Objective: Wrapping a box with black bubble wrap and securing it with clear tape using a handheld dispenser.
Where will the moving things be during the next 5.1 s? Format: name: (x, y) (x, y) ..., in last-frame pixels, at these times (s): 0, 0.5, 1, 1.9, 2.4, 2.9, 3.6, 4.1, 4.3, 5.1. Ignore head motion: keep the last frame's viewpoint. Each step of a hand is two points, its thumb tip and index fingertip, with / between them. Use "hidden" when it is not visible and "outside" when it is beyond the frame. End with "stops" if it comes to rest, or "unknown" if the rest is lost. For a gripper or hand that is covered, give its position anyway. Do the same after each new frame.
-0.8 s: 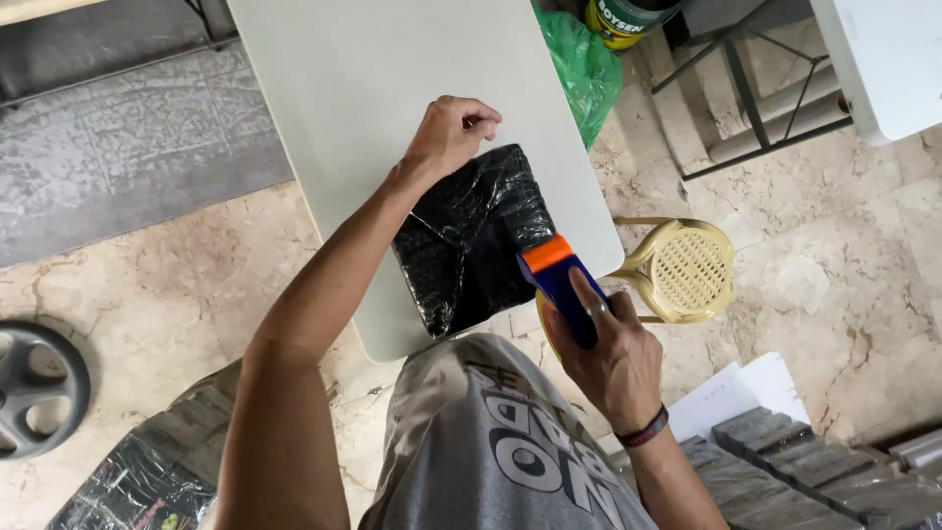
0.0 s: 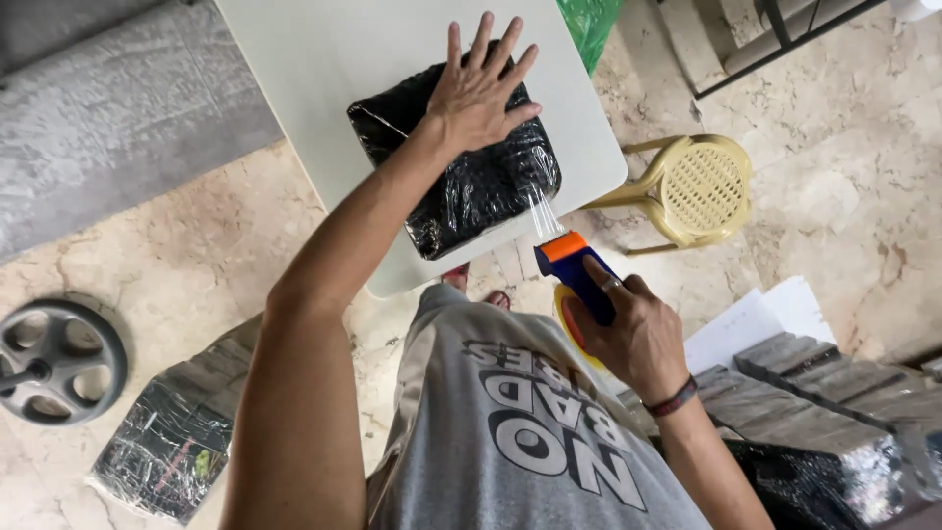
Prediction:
blue and orange tape dispenser with clear tape roll: (578, 283) (577, 334) (599, 343) (501, 172) (512, 186) (551, 278) (607, 458) (537, 335) (481, 292) (432, 201)
left hand: (543, 114)/(539, 50) (533, 216)/(558, 159) (587, 264)/(552, 279) (431, 23)/(436, 22) (493, 70)/(478, 19) (536, 211)/(547, 147) (536, 223)/(544, 139) (501, 282)/(507, 253) (457, 258)/(464, 239) (378, 44)/(377, 44)
right hand: (569, 299)/(588, 252) (555, 308)/(563, 308) (593, 375)/(622, 326) (487, 200)/(515, 149) (497, 219)/(525, 170) (538, 272)/(549, 254) (612, 434)/(616, 422) (528, 368)/(560, 327) (483, 328)/(490, 284) (425, 228)/(445, 181)

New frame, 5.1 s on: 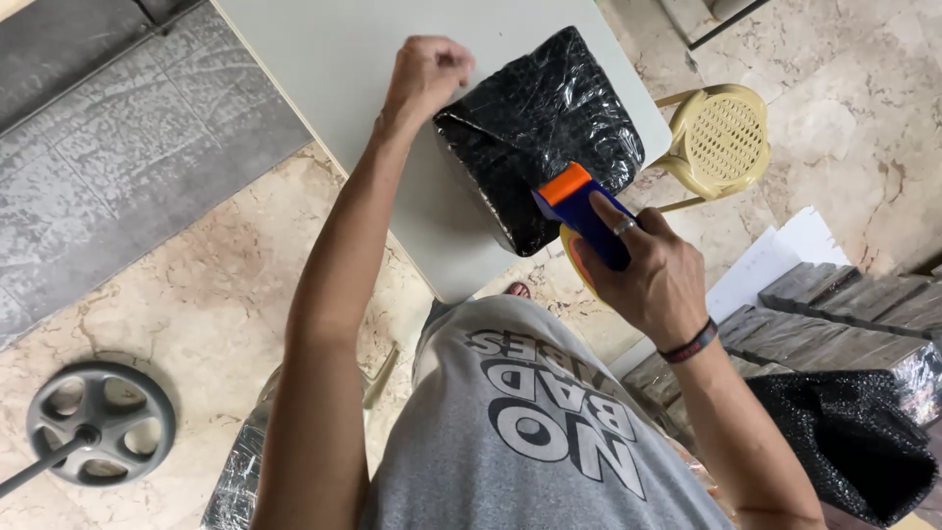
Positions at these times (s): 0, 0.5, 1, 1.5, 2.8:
blue and orange tape dispenser with clear tape roll: (584, 218) (607, 249) (621, 297) (630, 353) (545, 260)
left hand: (472, 67)/(467, 65) (567, 146)/(562, 85) (591, 238)/(588, 158) (587, 299)/(568, 245) (427, 114)/(417, 83)
right hand: (581, 246)/(595, 197) (598, 270)/(615, 222) (615, 296)/(617, 258) (627, 370)/(634, 328) (541, 288)/(557, 235)

